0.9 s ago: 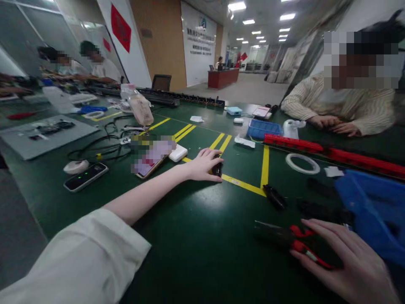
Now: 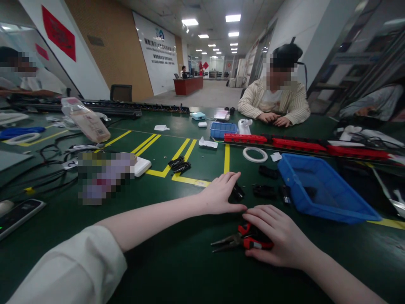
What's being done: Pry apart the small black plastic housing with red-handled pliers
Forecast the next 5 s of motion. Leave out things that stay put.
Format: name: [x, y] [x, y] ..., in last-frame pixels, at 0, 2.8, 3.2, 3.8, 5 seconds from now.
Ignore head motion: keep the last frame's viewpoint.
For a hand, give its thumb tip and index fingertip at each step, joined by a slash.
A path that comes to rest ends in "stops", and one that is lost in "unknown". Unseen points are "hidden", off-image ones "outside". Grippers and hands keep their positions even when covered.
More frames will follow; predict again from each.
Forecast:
red-handled needle-nose pliers: [243, 240] hidden [245, 231] [242, 230] [238, 229]
small black plastic housing: [237, 192] [214, 221] [214, 222] [215, 225] [215, 221]
left hand: [246, 210]/[242, 174] [212, 228]/[221, 206] [214, 230]/[221, 209] [214, 235]/[222, 213] [214, 238]/[224, 218]

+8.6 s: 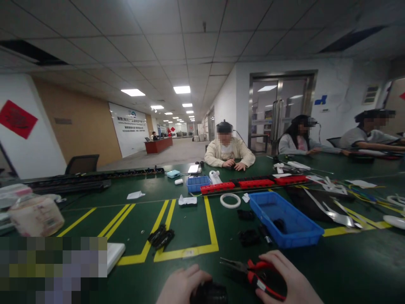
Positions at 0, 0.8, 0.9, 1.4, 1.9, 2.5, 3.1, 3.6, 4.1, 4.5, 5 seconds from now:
red-handled needle-nose pliers: [249, 269] outside outside outside outside outside outside outside outside outside outside
small black plastic housing: [209, 294] outside outside outside outside outside outside outside outside outside outside
left hand: outside/[210, 287] outside outside outside outside outside outside outside outside outside/[216, 279] unknown
right hand: [261, 290]/[255, 263] outside/[253, 290] outside/[252, 289] outside/[249, 293] outside/[249, 290] outside/[251, 288] outside/[251, 292] outside/[250, 290] outside/[250, 291] outside/[252, 289] unknown

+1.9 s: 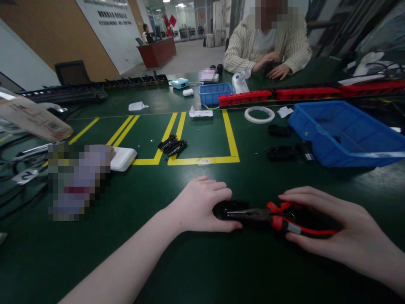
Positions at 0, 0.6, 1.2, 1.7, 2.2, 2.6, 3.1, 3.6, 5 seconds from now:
red-handled needle-nose pliers: [272, 216] [275, 215] [272, 216] [271, 214] [272, 214] [272, 213] [277, 210] [281, 207] hidden
left hand: [241, 228]/[223, 210] [241, 229]/[224, 209] [242, 230]/[225, 209] [242, 231]/[224, 209] [242, 229]/[226, 208] [257, 235]/[240, 187] unknown

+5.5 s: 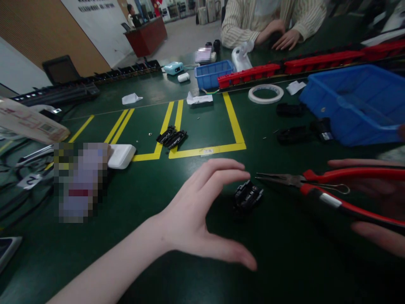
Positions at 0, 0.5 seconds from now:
left hand: [272, 286]/[255, 189] [228, 154]/[229, 143]

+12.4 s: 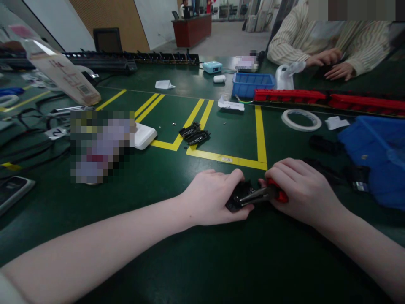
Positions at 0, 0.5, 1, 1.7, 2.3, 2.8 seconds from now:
red-handled needle-nose pliers: [271, 191] [271, 192] [272, 193] [276, 208] [275, 208] [277, 212]
small black plastic housing: [240, 196] [239, 196] [238, 200] [240, 216] [242, 222] [241, 224]
left hand: [251, 210]/[240, 190] [253, 211]/[243, 190] [253, 213]/[235, 196] [252, 234]/[239, 210] [255, 244]/[241, 217] [255, 248]/[242, 218]
right hand: [264, 181]/[268, 184] [263, 182]/[269, 188] [264, 182]/[270, 189] [271, 193]/[271, 199] [272, 194]/[272, 201] [273, 198]/[272, 205]

